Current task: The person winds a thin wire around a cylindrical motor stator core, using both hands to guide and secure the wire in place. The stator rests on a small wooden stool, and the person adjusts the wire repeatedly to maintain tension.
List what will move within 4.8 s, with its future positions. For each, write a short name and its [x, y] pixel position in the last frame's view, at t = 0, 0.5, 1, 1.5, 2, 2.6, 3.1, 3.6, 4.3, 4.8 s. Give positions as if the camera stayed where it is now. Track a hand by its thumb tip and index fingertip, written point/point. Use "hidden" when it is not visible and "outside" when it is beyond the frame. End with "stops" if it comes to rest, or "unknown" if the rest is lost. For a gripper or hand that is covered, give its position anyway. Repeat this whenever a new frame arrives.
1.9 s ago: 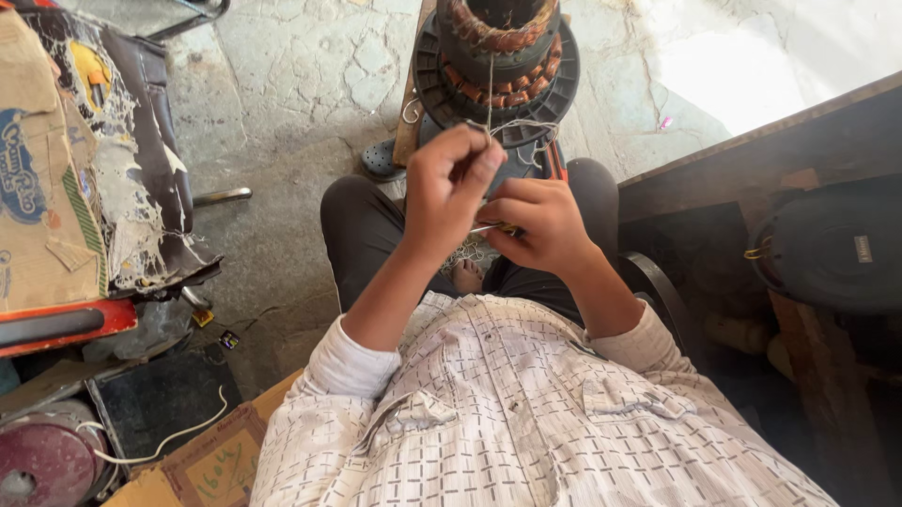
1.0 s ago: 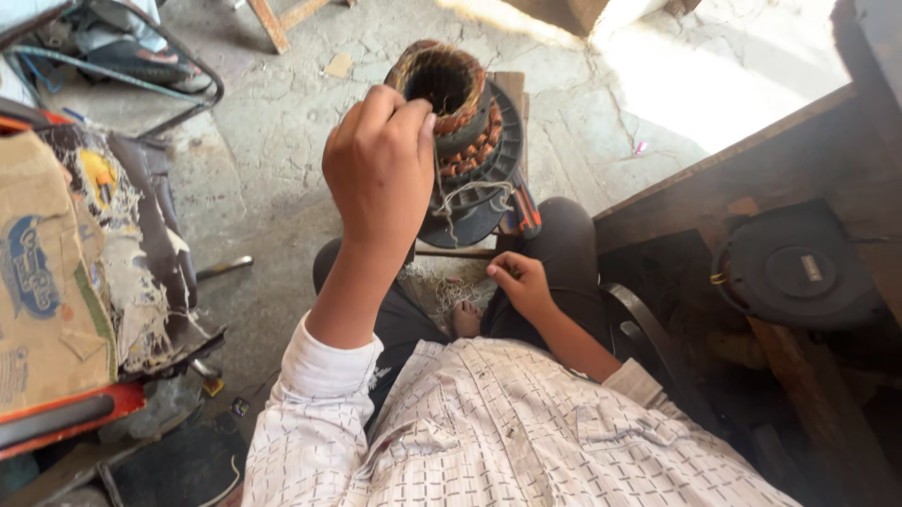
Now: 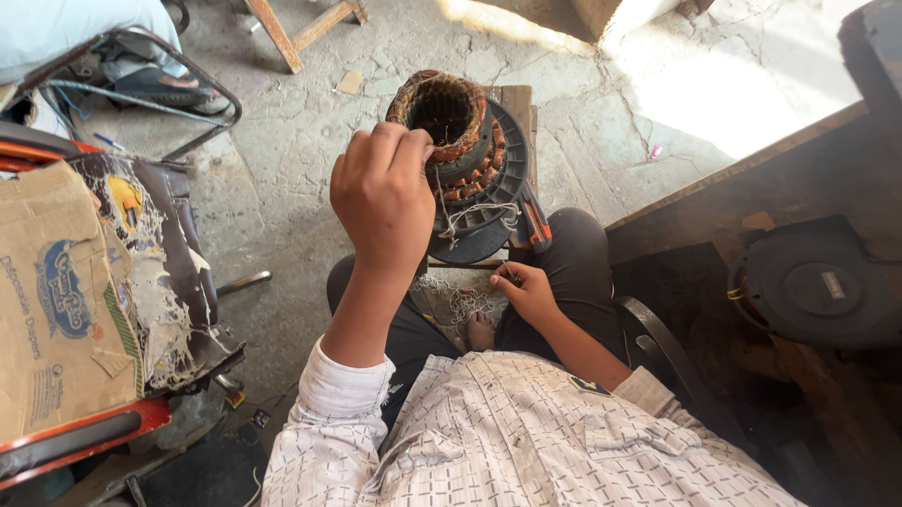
thin white binding string: [445, 211] [444, 207] [434, 199] [435, 240] [439, 243] [452, 217] [450, 218] [447, 209] stops
small yellow-handled screwdriver: [512, 277] [509, 274] [509, 274] [510, 275] [497, 287] [498, 273] [507, 258] stops
left hand: [424, 147]/[424, 147] [425, 144]/[420, 157] [438, 209]/[420, 219] [464, 328]/[465, 321] [459, 311]/[470, 315] [418, 280]/[423, 271] [409, 166]/[412, 151] [404, 136]/[399, 127] [407, 145]/[399, 142] [415, 138]/[405, 140]
right hand: [479, 268]/[485, 275] [474, 266]/[481, 273] [475, 264]/[479, 270] [477, 269]/[482, 273] [472, 287]/[468, 285] [476, 273]/[475, 281] [483, 255]/[474, 246] [482, 256]/[471, 252] stops

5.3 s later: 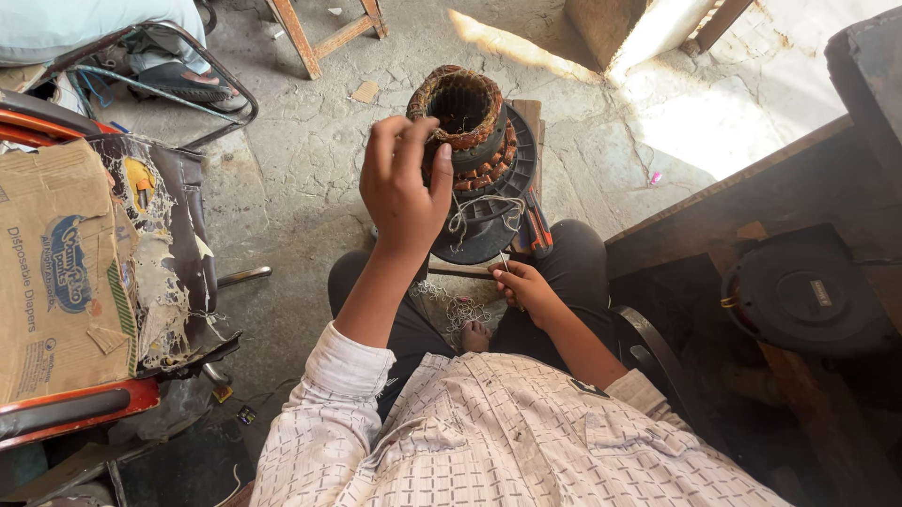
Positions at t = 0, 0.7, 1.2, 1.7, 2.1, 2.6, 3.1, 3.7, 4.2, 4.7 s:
thin white binding string: [459, 208] [450, 198] [449, 196] [450, 194] [449, 206] [441, 183] [439, 158] [440, 163] [451, 172] [444, 213]
small yellow-handled screwdriver: [506, 266] [505, 266] [506, 267] [505, 267] [505, 268] [513, 288] [479, 166] [466, 258] [483, 210] [488, 252]
left hand: [440, 146]/[431, 130] [424, 157]/[422, 166] [444, 161]/[433, 167] [441, 158]/[428, 142] [429, 155]/[418, 148] [448, 209]/[441, 201] [440, 210]/[440, 193] [434, 182]/[433, 197] [446, 233]/[432, 234] [423, 139]/[419, 132]
right hand: [482, 263]/[474, 262] [482, 262]/[476, 262] [484, 261]/[475, 262] [482, 262]/[475, 263] [482, 263]/[474, 265] [472, 280]/[474, 284] [443, 171]/[453, 177] [444, 251]/[444, 241] [447, 205]/[449, 208] [461, 313]/[444, 303]

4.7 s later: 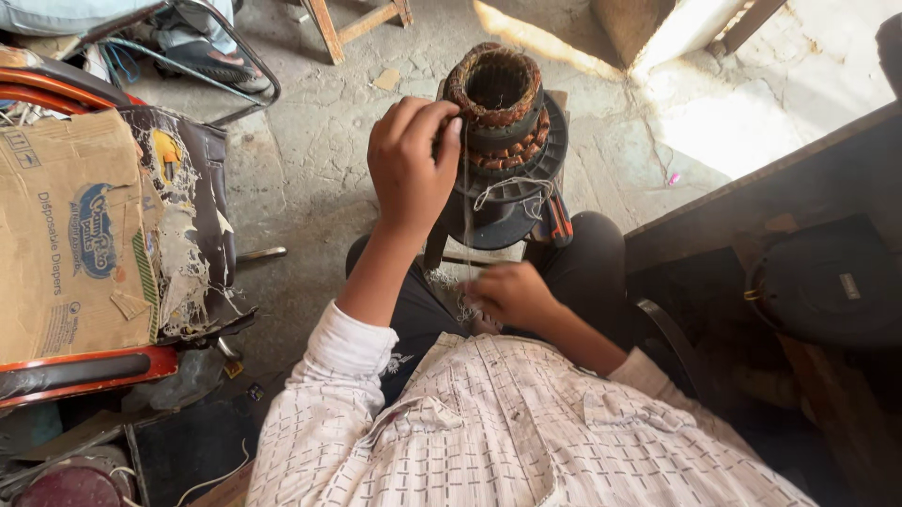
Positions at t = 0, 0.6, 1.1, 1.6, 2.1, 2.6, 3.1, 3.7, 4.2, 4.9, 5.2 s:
thin white binding string: [467, 197] [468, 200] [467, 189] [468, 199] [493, 149] [493, 150] [486, 161] [500, 170] [504, 170] [491, 185] [489, 185]
small yellow-handled screwdriver: [508, 239] [508, 279] [519, 275] [528, 145] [578, 139] [543, 179] [533, 221] [535, 248] [527, 278] [563, 290] [561, 280]
left hand: [453, 120]/[450, 113] [449, 118]/[441, 119] [463, 100]/[458, 95] [456, 128]/[456, 133] [491, 173]/[492, 174] [498, 209]/[494, 189] [484, 195]/[482, 199] [497, 185]/[491, 177] [510, 197]/[510, 199] [463, 153]/[460, 146] [475, 107]/[470, 106]
right hand: [476, 300]/[460, 288] [483, 275]/[479, 269] [490, 266]/[488, 262] [485, 169]/[548, 78] [526, 146]/[559, 111] [503, 167]/[506, 168] [488, 212]/[495, 197] [508, 231]/[502, 227] [507, 269]/[500, 263] [535, 275]/[541, 264] [533, 262]/[536, 260]

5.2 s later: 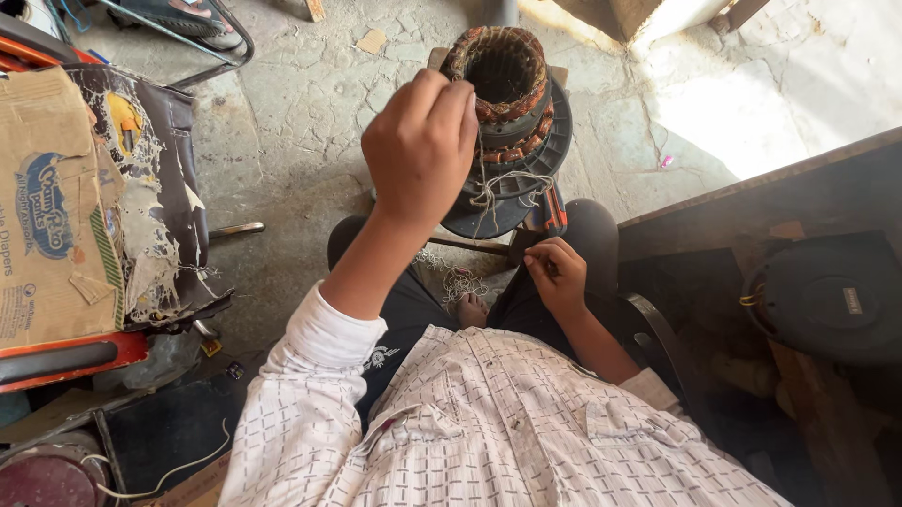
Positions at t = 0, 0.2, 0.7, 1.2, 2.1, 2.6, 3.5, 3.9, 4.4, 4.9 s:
thin white binding string: [483, 176] [482, 175] [481, 173] [479, 168] [485, 177] [470, 173] [476, 150] stops
small yellow-handled screwdriver: [551, 269] [550, 264] [555, 260] [554, 257] [561, 256] [496, 139] [516, 159] [482, 248] [527, 185] [527, 181]
left hand: [470, 88]/[465, 88] [458, 89]/[450, 99] [460, 117]/[454, 108] [456, 121]/[457, 128] [485, 126]/[474, 132] [455, 160]/[451, 163] [489, 188]/[484, 201] [474, 172]/[466, 172] [467, 209]/[459, 211] [478, 211]/[469, 214]
right hand: [523, 250]/[527, 248] [523, 245]/[526, 243] [530, 239]/[532, 237] [528, 235]/[531, 233] [530, 238]/[532, 236] [466, 119]/[488, 122] [488, 141]/[496, 137] [463, 225]/[471, 219] [486, 173]/[483, 160] [486, 170]/[489, 172]

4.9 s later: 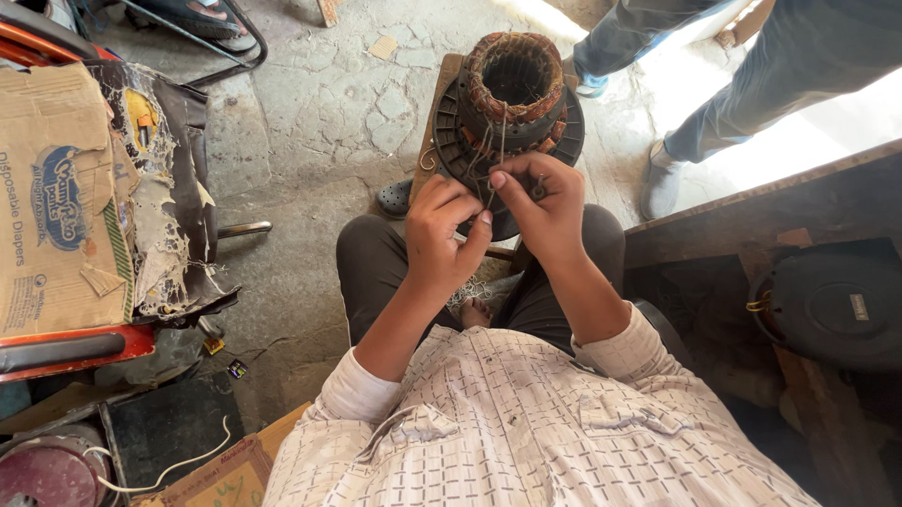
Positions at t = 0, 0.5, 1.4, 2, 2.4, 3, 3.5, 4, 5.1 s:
thin white binding string: [493, 156] [493, 155] [493, 142] [498, 148] [468, 200] [492, 187] [492, 187] [500, 183] [519, 185]
small yellow-handled screwdriver: [537, 184] [534, 184] [520, 205] [539, 180] [489, 306] hidden hidden [555, 247] [529, 261]
left hand: [488, 212]/[479, 215] [488, 209]/[479, 212] [492, 157]/[491, 157] [495, 200]/[487, 192] [465, 133]/[467, 123] [514, 122]/[468, 29] [489, 123]/[481, 106] [491, 109]/[480, 111] [487, 93]/[481, 102]
right hand: [497, 173]/[500, 174] [495, 174]/[499, 175] [487, 203]/[494, 199] [502, 176]/[502, 171] [478, 303]/[481, 291] [501, 132]/[583, 25] [530, 119]/[555, 68] [541, 239]/[541, 233] [509, 260]/[515, 254]

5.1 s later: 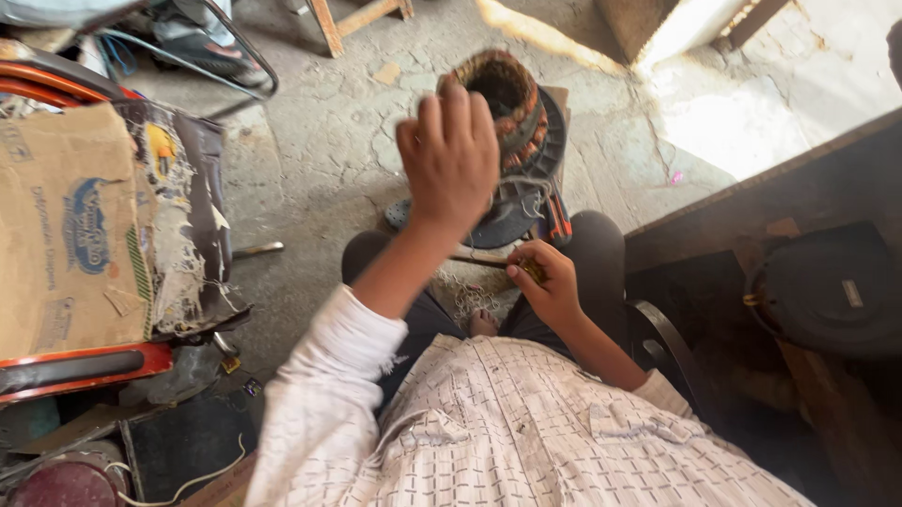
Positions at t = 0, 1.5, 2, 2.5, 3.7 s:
thin white binding string: [507, 190] [486, 190] stops
small yellow-handled screwdriver: [530, 268] [552, 134] [570, 155] [575, 147] [594, 132]
left hand: [474, 106]/[469, 115] [510, 163]/[451, 83] [528, 170]/[469, 91] [532, 167]/[471, 86] [542, 172]/[475, 87]
right hand: [510, 268]/[515, 261] [533, 134]/[528, 128] [530, 145]/[545, 143] [545, 137]/[540, 134] [568, 136]/[579, 125]

